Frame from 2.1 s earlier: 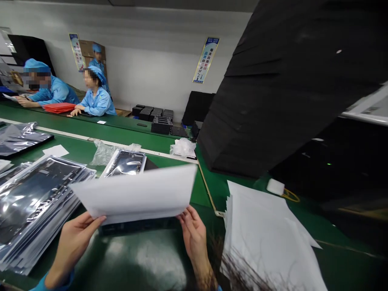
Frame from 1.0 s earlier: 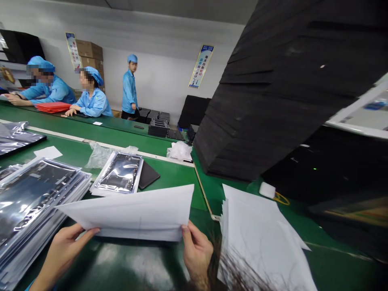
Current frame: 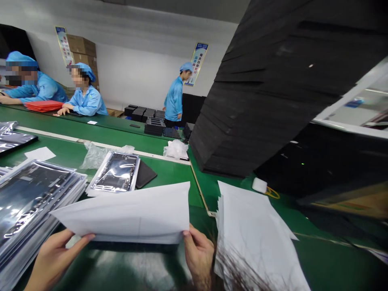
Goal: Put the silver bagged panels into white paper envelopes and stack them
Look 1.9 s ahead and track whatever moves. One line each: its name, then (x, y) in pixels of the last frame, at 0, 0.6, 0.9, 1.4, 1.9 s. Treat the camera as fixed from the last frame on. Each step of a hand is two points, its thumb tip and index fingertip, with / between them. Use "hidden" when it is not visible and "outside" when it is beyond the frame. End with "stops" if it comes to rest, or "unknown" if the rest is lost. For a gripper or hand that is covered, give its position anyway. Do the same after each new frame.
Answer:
white paper envelope: (130, 214) (128, 222) (126, 225) (129, 221) (142, 229)
right hand: (183, 227)/(177, 227) (173, 233)/(171, 242) (166, 237)/(168, 240) (165, 235)/(166, 241) (166, 237)/(169, 246)

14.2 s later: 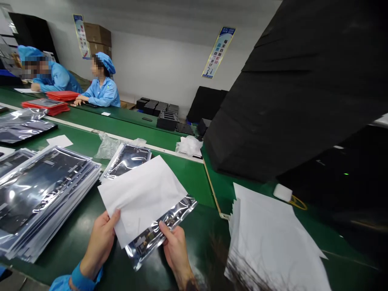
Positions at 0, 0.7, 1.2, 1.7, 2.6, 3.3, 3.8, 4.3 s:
white paper envelope: (142, 198) (155, 198) (161, 199) (154, 204) (156, 217) (134, 245) (128, 255) (129, 264)
silver bagged panel: (161, 230) (173, 226) (183, 226) (174, 231) (193, 220) (169, 222) (166, 236) (162, 254)
left hand: (123, 208)/(126, 205) (144, 224)/(146, 221) (152, 238)/(153, 245) (147, 235)/(149, 241) (156, 257)/(153, 266) (140, 215)/(140, 197) (152, 214)/(148, 222) (157, 221)/(155, 230)
right hand: (160, 221)/(159, 223) (163, 222)/(163, 218) (169, 221)/(168, 220) (166, 219)/(164, 219) (175, 219)/(175, 219) (154, 237)/(155, 249) (151, 237)/(152, 250) (145, 257)/(145, 265)

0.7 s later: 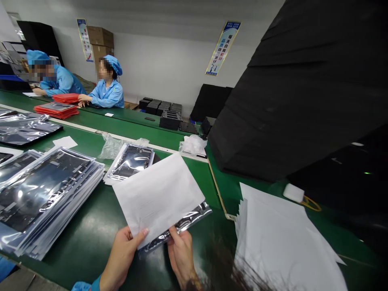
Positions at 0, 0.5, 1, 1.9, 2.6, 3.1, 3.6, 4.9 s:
white paper envelope: (158, 198) (164, 199) (157, 204) (159, 218) (137, 245) (131, 255) (132, 264) (127, 265)
silver bagged panel: (176, 226) (186, 227) (177, 232) (197, 221) (172, 222) (169, 236) (165, 255) hidden
left hand: (147, 225)/(149, 221) (155, 238)/(156, 245) (150, 235)/(152, 242) (159, 257)/(157, 266) (143, 215)/(142, 197) (154, 215)/(150, 222) (160, 222)/(158, 231) (149, 216)/(147, 205)
right hand: (166, 223)/(166, 218) (172, 222)/(171, 220) (169, 219)/(167, 219) (179, 219)/(179, 219) (157, 238)/(157, 249) (154, 238)/(155, 251) (148, 258)/(148, 265) (136, 267)/(157, 266)

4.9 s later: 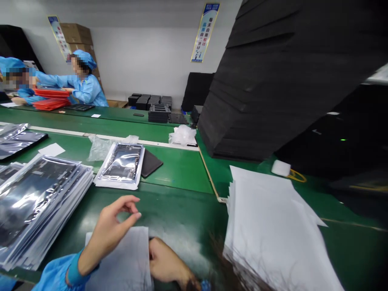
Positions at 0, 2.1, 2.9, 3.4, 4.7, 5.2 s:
white paper envelope: (120, 263) (158, 221) (140, 236) (138, 226) (272, 242) (225, 189)
left hand: (136, 212)/(135, 202) (127, 224)/(135, 224) (137, 205)/(139, 208) (131, 187)/(133, 191) unknown
right hand: (127, 263)/(151, 258) (176, 209)/(176, 209) (161, 226)/(162, 219) (181, 204)/(170, 199) (287, 226)/(301, 247) (155, 198)/(154, 200)

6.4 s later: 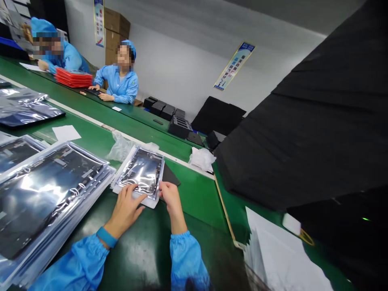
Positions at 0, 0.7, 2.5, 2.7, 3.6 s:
silver bagged panel: (142, 172) (170, 175) (197, 202) (196, 202) (196, 213)
white paper envelope: hidden (140, 179) outside (156, 283) (145, 254)
left hand: (140, 204)/(146, 195) (128, 195)/(128, 181) (135, 223)/(128, 230) (153, 213)/(154, 221) (141, 237)/(145, 236)
right hand: (157, 180)/(157, 188) (170, 186)/(167, 188) (209, 223)/(206, 223) (208, 223)/(204, 220) (208, 231)/(204, 228)

